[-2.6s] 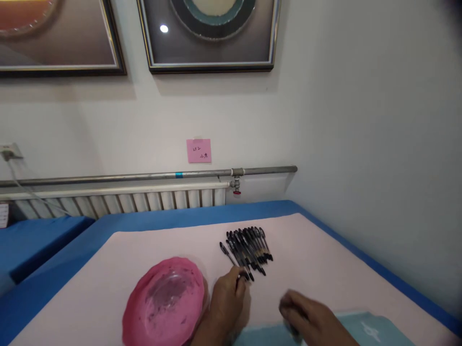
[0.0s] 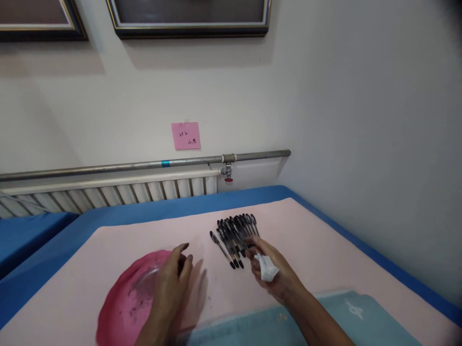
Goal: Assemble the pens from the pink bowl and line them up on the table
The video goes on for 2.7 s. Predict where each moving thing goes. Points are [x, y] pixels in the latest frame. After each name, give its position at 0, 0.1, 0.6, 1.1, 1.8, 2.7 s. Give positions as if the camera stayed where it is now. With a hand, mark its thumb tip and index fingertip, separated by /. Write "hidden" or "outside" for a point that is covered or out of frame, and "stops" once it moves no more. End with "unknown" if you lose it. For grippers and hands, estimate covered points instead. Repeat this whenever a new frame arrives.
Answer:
crumpled white tissue: [262, 270] [262, 270] [218, 262] [227, 270] [206, 248] [244, 244]
left hand: [192, 256]/[190, 245] [213, 266]/[210, 249] [216, 262]/[213, 276] [220, 259]/[220, 277] [203, 252]/[205, 245] [182, 246]/[213, 243]

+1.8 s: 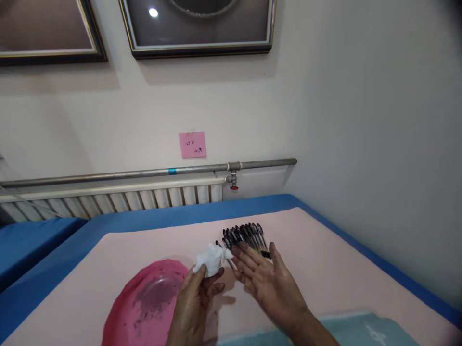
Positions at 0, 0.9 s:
crumpled white tissue: [212, 259] [250, 256]
left hand: [209, 263]/[210, 256] [187, 256]/[219, 255]
right hand: [268, 240]/[240, 241] [254, 253]/[254, 251]

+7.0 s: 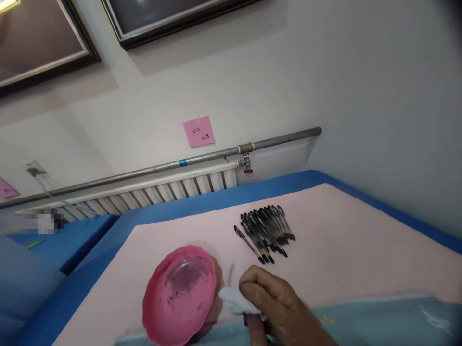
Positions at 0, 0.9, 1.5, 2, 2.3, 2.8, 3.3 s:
crumpled white tissue: [238, 301] [258, 276] [247, 286] [252, 277] [258, 282] [259, 276] [254, 272]
left hand: [265, 293]/[323, 315] [260, 271]/[262, 273] [251, 272]/[257, 279] [251, 271]/[251, 263] [257, 276]/[261, 284] [254, 276]/[258, 260] [254, 270]/[258, 272]

